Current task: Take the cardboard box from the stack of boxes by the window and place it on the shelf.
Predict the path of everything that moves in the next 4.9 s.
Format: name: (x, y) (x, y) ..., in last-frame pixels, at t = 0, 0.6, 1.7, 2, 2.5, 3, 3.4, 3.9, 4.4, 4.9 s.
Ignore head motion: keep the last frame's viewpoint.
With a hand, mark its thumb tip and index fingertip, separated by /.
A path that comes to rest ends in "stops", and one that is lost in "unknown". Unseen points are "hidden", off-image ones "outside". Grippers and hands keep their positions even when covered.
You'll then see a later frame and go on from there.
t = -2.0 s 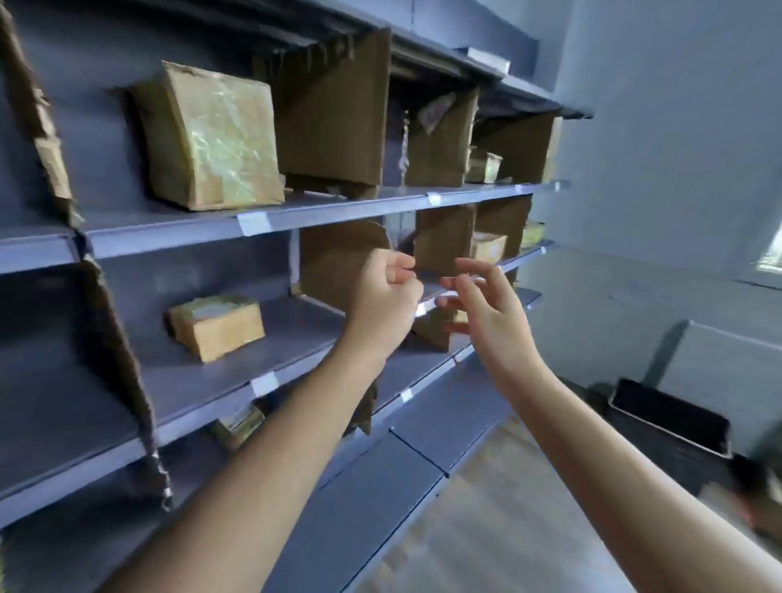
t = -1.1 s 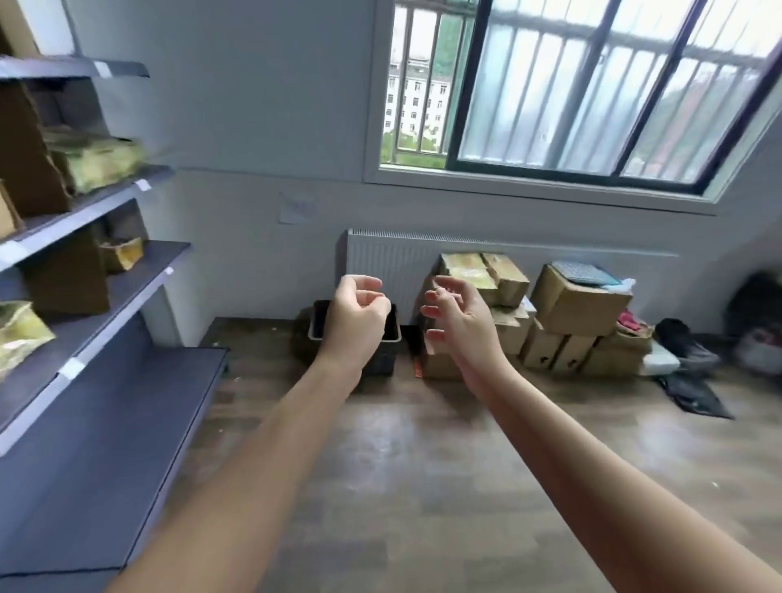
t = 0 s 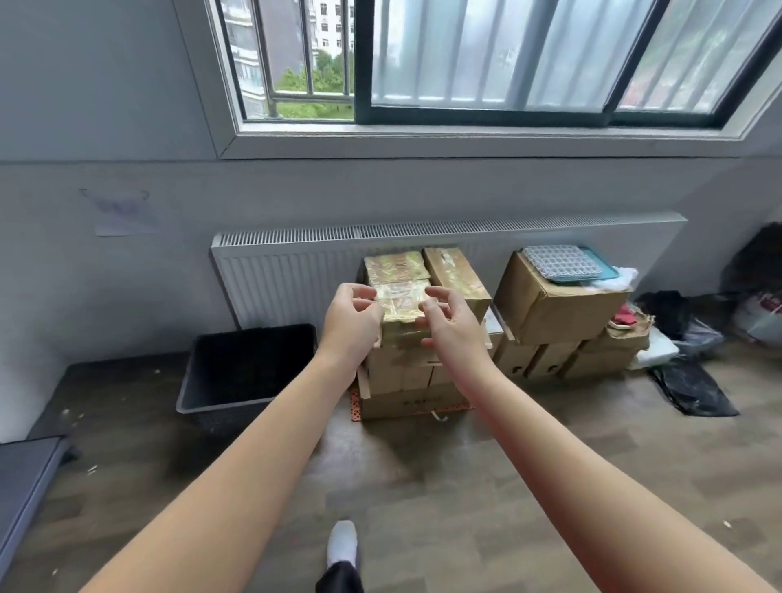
long brown cardboard box: (457, 279) (457, 279) (457, 282) (469, 267) (418, 262) (411, 279) (412, 285) (407, 265) (405, 258) (403, 253)
left hand: (374, 301)/(376, 290) (375, 248)/(374, 245) (459, 268)/(448, 272) (470, 252)/(460, 256) (441, 249)/(436, 255) (398, 249)/(391, 251) (383, 250)/(362, 247) (375, 233)/(356, 247) (361, 213)/(355, 245) (375, 237)/(373, 239)
right hand: (427, 300)/(421, 288) (410, 241)/(408, 239) (479, 276)/(483, 280) (498, 260)/(502, 262) (457, 235)/(454, 233) (443, 249)/(440, 246) (451, 250)/(462, 259) (450, 230)/(456, 232) (446, 220)/(450, 228) (446, 222)/(449, 230)

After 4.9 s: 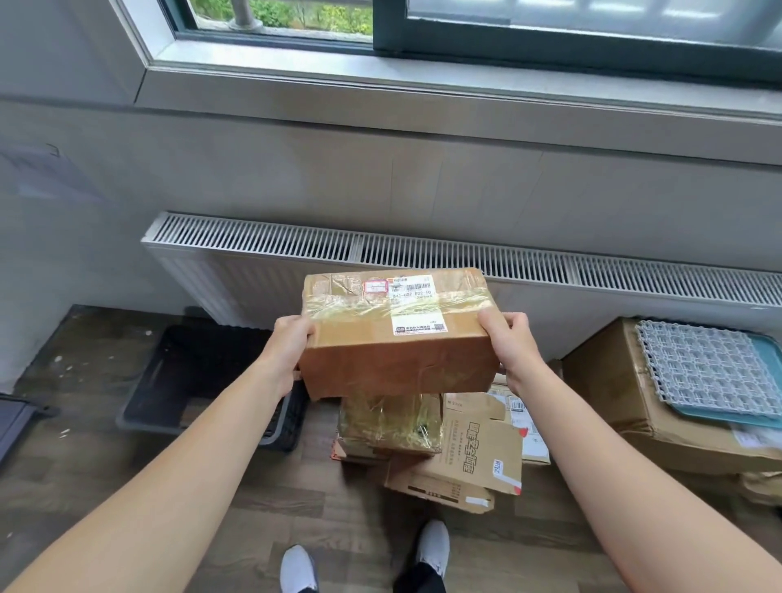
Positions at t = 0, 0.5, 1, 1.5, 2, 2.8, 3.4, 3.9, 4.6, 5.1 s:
long brown cardboard box: (397, 331) (371, 320) (206, 330) outside hidden hidden hidden hidden hidden hidden
left hand: (317, 339)/(320, 331) (293, 316)/(271, 328) (107, 332)/(70, 354) outside unknown
right hand: (482, 313)/(489, 320) (451, 310)/(462, 294) (264, 279)/(328, 264) outside/(16, 276) unknown

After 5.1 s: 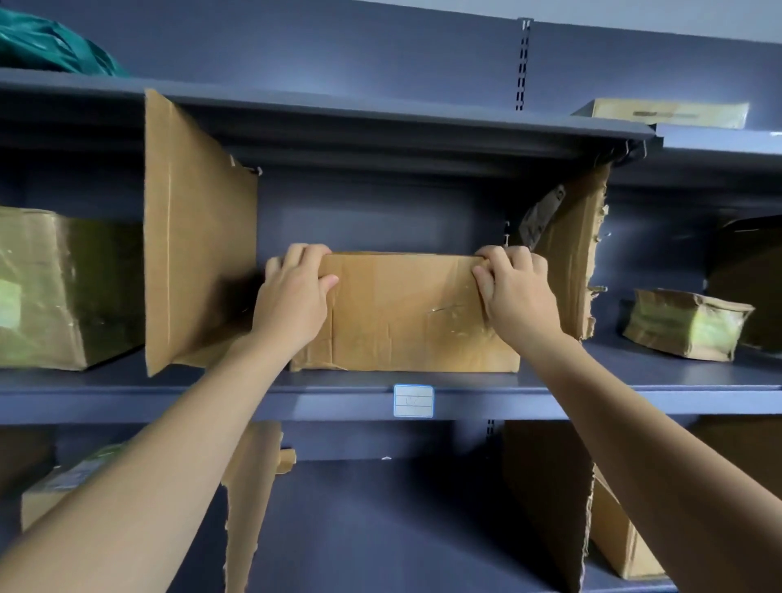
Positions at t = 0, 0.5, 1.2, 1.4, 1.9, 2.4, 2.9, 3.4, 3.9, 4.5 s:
long brown cardboard box: (409, 312) (401, 304) (486, 328) stops
left hand: (331, 271)/(324, 249) (327, 270)/(328, 235) (600, 476)/(606, 441) outside unknown
right hand: (480, 264)/(483, 251) (473, 272)/(477, 244) (682, 465)/(668, 423) outside unknown

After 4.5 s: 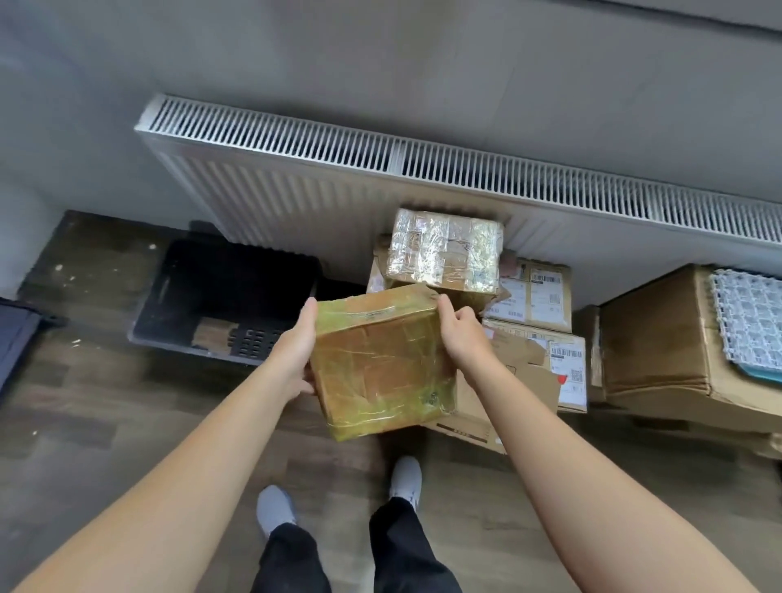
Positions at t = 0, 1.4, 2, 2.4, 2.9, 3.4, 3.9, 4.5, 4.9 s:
square box wrapped in yellow tape: (381, 362) (220, 264) (19, 259) outside outside hidden hidden hidden hidden
left hand: (319, 301)/(327, 329) (129, 297)/(133, 301) outside outside unknown
right hand: (443, 291)/(444, 318) (292, 271)/(311, 255) (34, 235)/(112, 168) outside unknown

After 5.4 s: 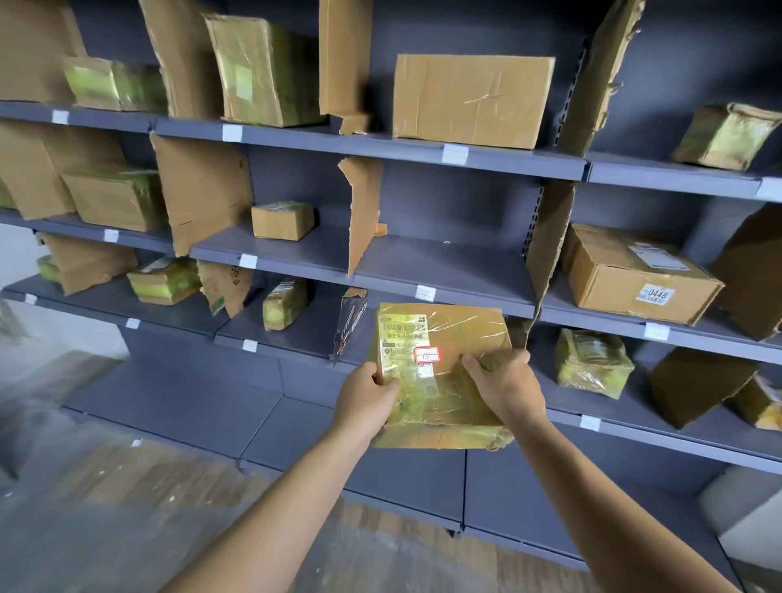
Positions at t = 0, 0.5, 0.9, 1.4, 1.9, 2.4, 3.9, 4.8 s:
square box wrapped in yellow tape: (442, 374) (386, 365) (379, 398) (442, 431) (482, 414) (455, 401) (432, 344) (429, 335)
left hand: (392, 379)/(384, 387) (317, 370)/(312, 364) (309, 405)/(297, 380) (383, 423)/(382, 389) (439, 416)/(436, 400) (426, 400)/(420, 373) (395, 335)/(403, 325) (494, 365)/(502, 356)
right hand: (464, 354)/(506, 362) (386, 342)/(428, 347) (373, 374)/(413, 380) (451, 407)/(484, 422) (506, 395)/(532, 400) (472, 393)/(494, 380) (448, 352)/(455, 335) (540, 384)/(551, 368)

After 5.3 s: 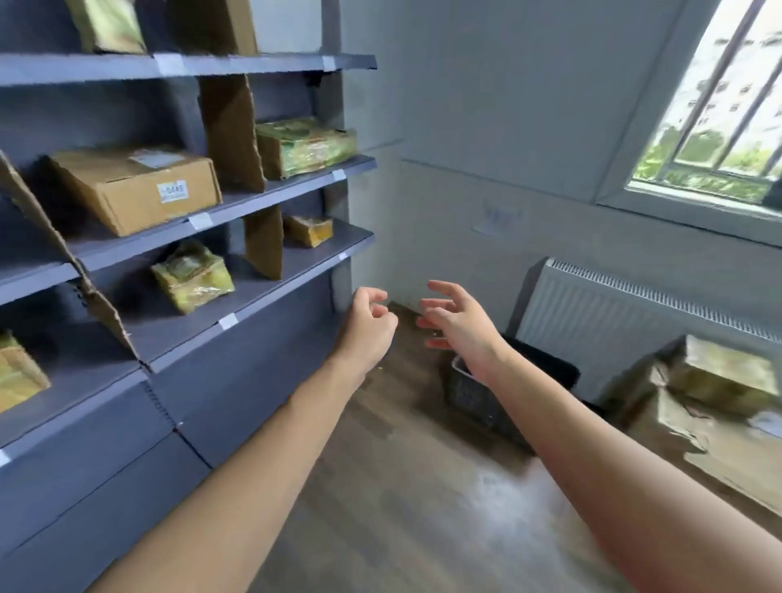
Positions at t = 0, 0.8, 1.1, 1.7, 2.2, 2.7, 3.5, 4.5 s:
small box wrapped in shiny tape: (723, 377) (723, 377) (723, 377) (723, 377) (723, 377) (725, 373) (743, 350) (708, 285)
left hand: (387, 316)/(386, 297) (743, 301)/(745, 290) (745, 284)/(749, 277) (772, 293)/(772, 290) (762, 321)/(749, 318) (710, 350)/(691, 346) (727, 316)/(714, 327) (709, 278)/(699, 280)
right hand: (429, 312)/(425, 284) outside outside outside outside (780, 374)/outside outside (769, 266)/(757, 278)

